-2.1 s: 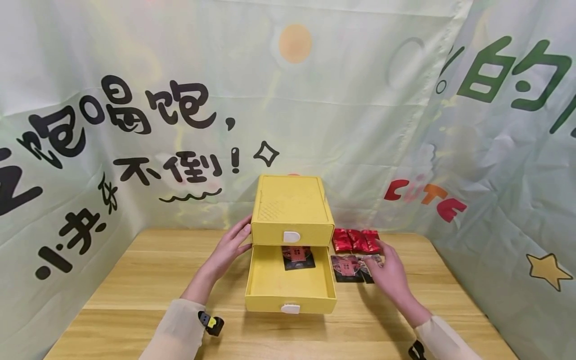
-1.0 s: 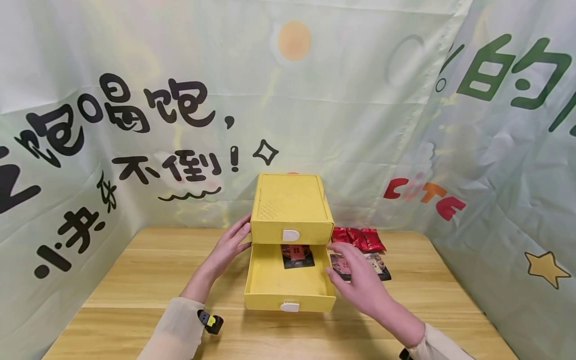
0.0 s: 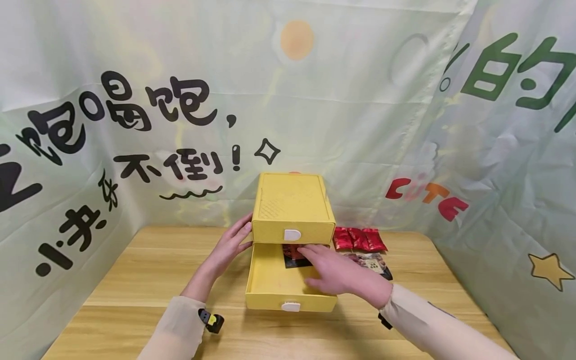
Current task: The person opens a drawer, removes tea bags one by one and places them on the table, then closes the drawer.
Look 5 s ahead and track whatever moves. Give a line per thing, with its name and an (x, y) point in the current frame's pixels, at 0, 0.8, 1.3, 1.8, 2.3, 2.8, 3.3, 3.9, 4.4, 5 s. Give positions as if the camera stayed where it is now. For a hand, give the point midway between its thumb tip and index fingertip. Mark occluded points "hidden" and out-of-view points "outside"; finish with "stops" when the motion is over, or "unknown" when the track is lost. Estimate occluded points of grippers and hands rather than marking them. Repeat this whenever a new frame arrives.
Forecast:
black tea bag with pink label: (296, 256) (295, 256) (294, 257) (294, 259) (295, 262) (295, 262) (295, 261) (295, 262) (301, 260) (309, 258)
right hand: (306, 266) (296, 262) (295, 265) (297, 265) (300, 268) (301, 268) (303, 266) (301, 264) (304, 263) (318, 260)

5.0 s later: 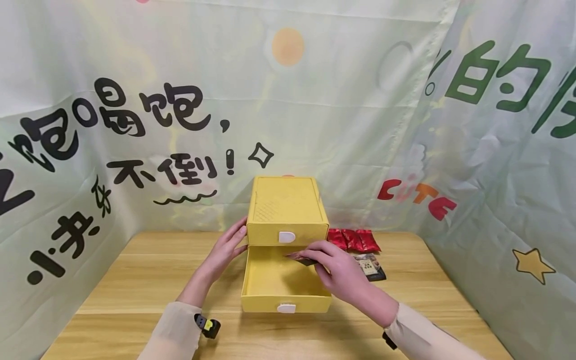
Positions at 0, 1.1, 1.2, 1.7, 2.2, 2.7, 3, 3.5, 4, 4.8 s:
black tea bag with pink label: (303, 258) (336, 253) (339, 253) (352, 250) (364, 248) (377, 250) (381, 252) (387, 253) (389, 257) (389, 264)
right hand: (312, 260) (350, 261) (353, 260) (366, 256) (377, 255) (390, 256) (395, 255) (401, 256) (403, 261) (402, 270)

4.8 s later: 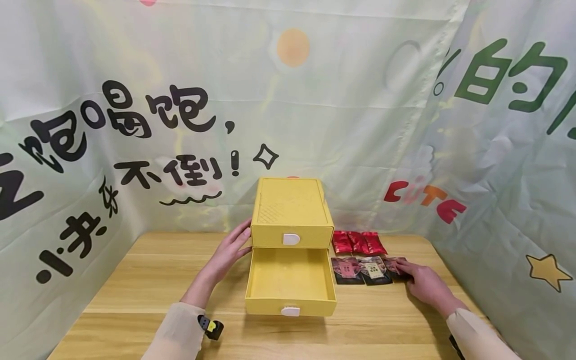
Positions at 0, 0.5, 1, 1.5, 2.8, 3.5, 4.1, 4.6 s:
right hand: (409, 274) (408, 276) (407, 272) (395, 261) (332, 279) (296, 320) (284, 339) (288, 322)

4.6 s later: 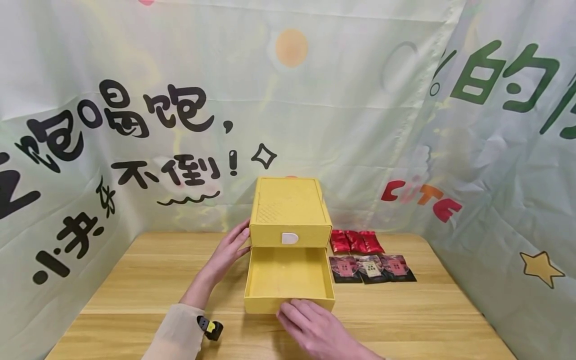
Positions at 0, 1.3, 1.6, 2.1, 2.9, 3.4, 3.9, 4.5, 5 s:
yellow drawer with white handle: (289, 282) (289, 270) (289, 267) (288, 265) (288, 257) stops
right hand: (287, 320) (290, 292) (291, 286) (291, 275) (289, 264) (289, 263) (290, 271) (288, 281) (292, 280)

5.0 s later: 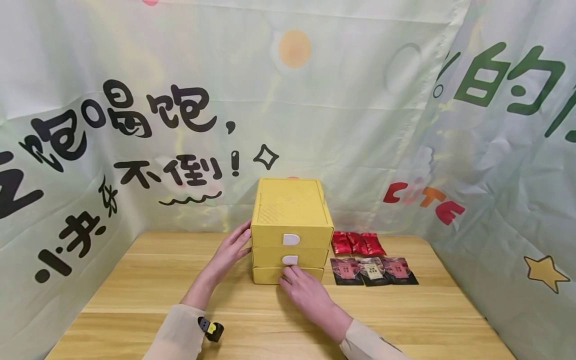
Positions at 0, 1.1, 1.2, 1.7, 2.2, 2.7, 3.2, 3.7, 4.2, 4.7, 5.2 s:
yellow drawer with white handle: (287, 276) (288, 281) (288, 282) (288, 289) (288, 298) (288, 306) stops
right hand: (293, 281) (294, 291) (294, 294) (293, 309) (285, 333) (281, 359) outside (290, 323) (299, 304) (301, 312) (300, 313)

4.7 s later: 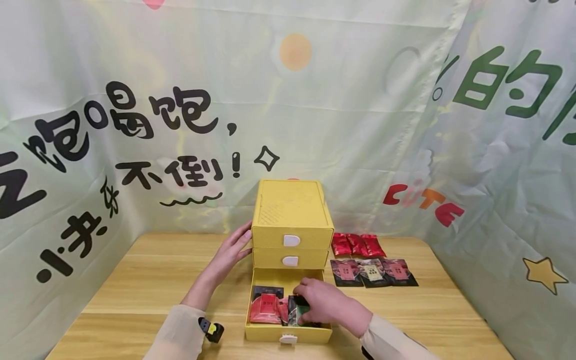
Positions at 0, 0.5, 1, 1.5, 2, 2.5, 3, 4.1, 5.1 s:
black tea bag with green label: (301, 310) (300, 309) (299, 309) (313, 296) (340, 288) (359, 291) (357, 300) (352, 304) (347, 301)
right hand: (302, 313) (300, 314) (299, 306) (321, 285) (352, 282) (371, 294) (370, 301) (367, 306) (350, 288)

